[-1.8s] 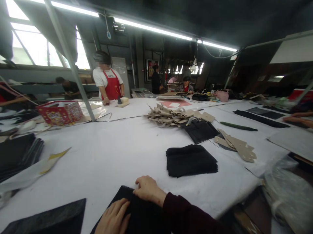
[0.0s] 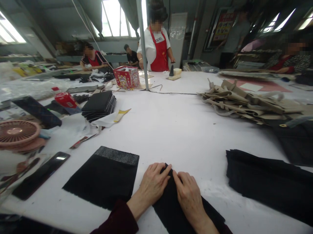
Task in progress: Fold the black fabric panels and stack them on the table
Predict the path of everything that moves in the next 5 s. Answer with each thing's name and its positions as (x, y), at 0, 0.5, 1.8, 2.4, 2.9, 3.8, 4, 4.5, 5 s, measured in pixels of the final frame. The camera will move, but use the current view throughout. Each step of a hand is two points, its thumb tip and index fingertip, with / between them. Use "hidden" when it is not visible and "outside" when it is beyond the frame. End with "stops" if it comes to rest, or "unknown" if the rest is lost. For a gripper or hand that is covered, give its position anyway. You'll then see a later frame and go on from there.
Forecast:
black fabric panel: (175, 205) (175, 204) (180, 214) (183, 219) (184, 220) (186, 223) (188, 224) stops
left hand: (167, 177)/(173, 166) (167, 176)/(172, 166) (167, 181)/(177, 172) (170, 185)/(183, 176) (176, 190)/(188, 182) (183, 196)/(197, 192) (186, 200)/(199, 195) (191, 206)/(207, 202) (195, 210)/(213, 208)
right hand: (179, 181)/(173, 171) (178, 181)/(173, 171) (187, 187)/(180, 178) (195, 196)/(187, 186) (198, 201)/(190, 191) (212, 215)/(202, 202) (216, 217)/(204, 204) (221, 222)/(210, 208) (223, 227)/(213, 211)

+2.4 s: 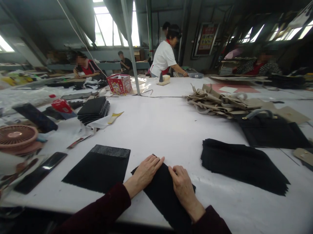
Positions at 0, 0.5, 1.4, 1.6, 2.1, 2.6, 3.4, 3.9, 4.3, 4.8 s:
black fabric panel: (164, 190) (165, 191) (166, 193) (168, 194) (170, 195) (170, 194) (173, 191) (174, 190) stops
left hand: (155, 168)/(165, 160) (159, 171)/(169, 164) (164, 175)/(175, 170) (166, 177)/(177, 172) (170, 181)/(182, 176) (173, 183)/(186, 180) (175, 184)/(189, 183) (177, 185)/(193, 185) (178, 187)/(193, 186) (178, 186)/(195, 186)
right hand: (174, 173)/(168, 167) (176, 177)/(170, 171) (185, 184)/(178, 177) (187, 185)/(180, 178) (191, 189)/(184, 180) (192, 192)/(186, 183) (199, 195)/(193, 182) (198, 196)/(193, 184) (198, 197)/(193, 187) (201, 196)/(195, 190)

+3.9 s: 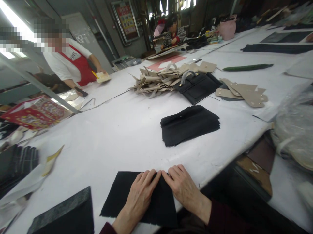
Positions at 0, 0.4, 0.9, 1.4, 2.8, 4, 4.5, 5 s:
black fabric panel: (142, 197) (141, 196) (142, 198) (142, 198) (139, 204) (186, 126) (162, 132) (162, 132)
black fabric panel: (66, 216) (66, 216) (66, 216) (66, 216) (66, 216) (66, 216) (66, 216) outside
left hand: (149, 184)/(162, 172) (151, 184)/(162, 173) (150, 184)/(164, 172) (152, 185)/(164, 174) (128, 179)/(132, 169) (172, 120)/(172, 119) (146, 142)/(144, 138) (72, 224)/(77, 223)
right hand: (169, 179)/(161, 172) (168, 180)/(162, 174) (170, 177)/(165, 175) (170, 183)/(164, 174) (164, 181)/(159, 178) (190, 111)/(184, 111) unknown

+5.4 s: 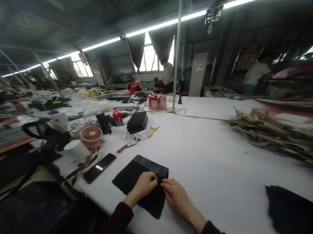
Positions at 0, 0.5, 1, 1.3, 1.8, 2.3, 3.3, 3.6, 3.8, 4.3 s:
black fabric panel: (140, 185) (120, 185) (92, 185) (200, 232) outside (204, 225) (197, 210) stops
right hand: (166, 190)/(160, 191) (165, 189)/(160, 187) (168, 187)/(165, 188) (204, 193)/(207, 210) (199, 193)/(197, 193) (200, 196)/(194, 187) (198, 197)/(192, 186) stops

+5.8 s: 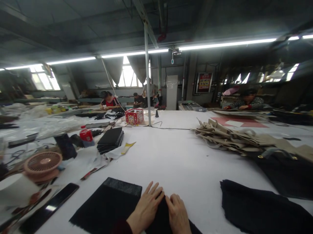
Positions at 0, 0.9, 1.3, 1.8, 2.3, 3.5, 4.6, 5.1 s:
black fabric panel: (162, 221) outside outside outside outside outside outside outside
left hand: (158, 204)/(166, 195) (160, 209)/(169, 198) (163, 210)/(171, 200) (164, 213)/(173, 203) (166, 214)/(176, 206) (174, 224)/(190, 220) outside/(199, 232) outside
right hand: (172, 205)/(165, 200) (179, 214)/(172, 206) (180, 216)/(173, 210) (185, 224)/(178, 214) (190, 230)/(182, 220) outside/(193, 230) outside outside

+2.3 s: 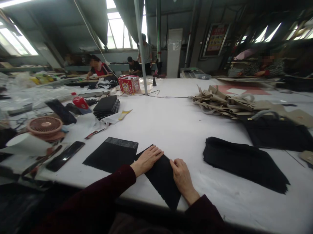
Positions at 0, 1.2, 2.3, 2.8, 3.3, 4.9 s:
black fabric panel: (160, 174) (160, 176) (155, 177) (155, 177) (155, 177) (198, 185)
left hand: (157, 158)/(165, 153) (163, 163)/(175, 161) (170, 170)/(181, 167) (170, 171)/(183, 169) (169, 171)/(184, 170) (197, 165)/(198, 163)
right hand: (174, 166)/(169, 161) (182, 172)/(177, 166) (185, 177)/(181, 169) (188, 178)/(184, 170) (190, 180)/(185, 171) (231, 187)/(219, 175)

